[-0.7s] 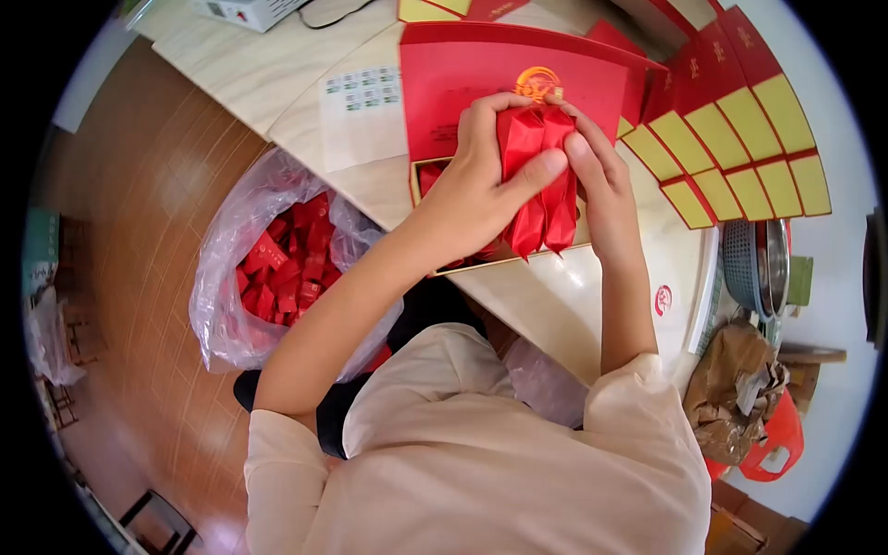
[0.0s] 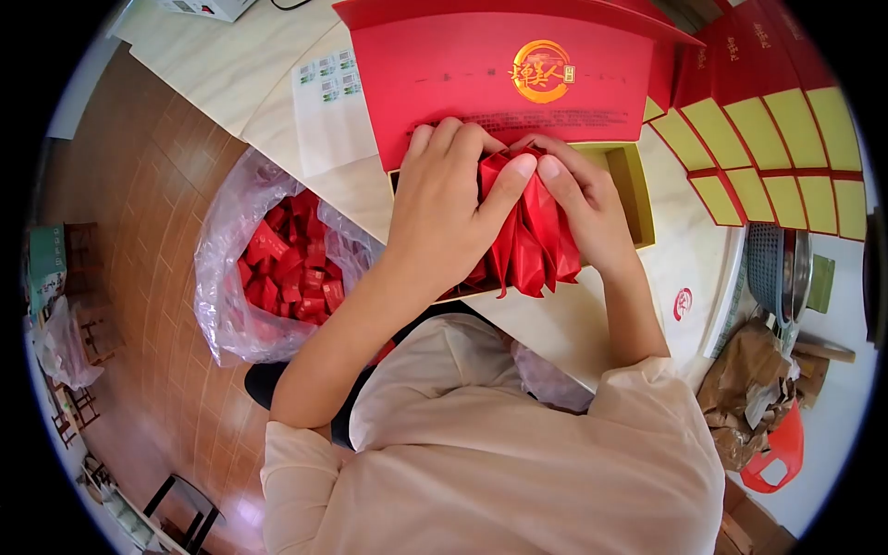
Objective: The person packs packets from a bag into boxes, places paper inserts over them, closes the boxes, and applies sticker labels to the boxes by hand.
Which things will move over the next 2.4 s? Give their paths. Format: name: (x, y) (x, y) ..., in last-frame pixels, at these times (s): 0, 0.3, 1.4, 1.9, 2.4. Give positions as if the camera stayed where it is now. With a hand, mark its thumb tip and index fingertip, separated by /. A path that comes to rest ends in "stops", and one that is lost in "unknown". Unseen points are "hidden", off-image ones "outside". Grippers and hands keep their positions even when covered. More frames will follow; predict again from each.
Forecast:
bunch of red foil packets: (529, 225) (521, 227) (517, 231) (511, 236) (488, 236)
left hand: (526, 167)/(490, 156) (513, 168)/(493, 157) (521, 191)/(497, 158) (511, 209)/(505, 162) (437, 216)/(413, 164)
right hand: (535, 160)/(523, 148) (535, 161)/(525, 151) (540, 162)/(530, 152) (528, 174)/(532, 160) (539, 165)/(545, 178)

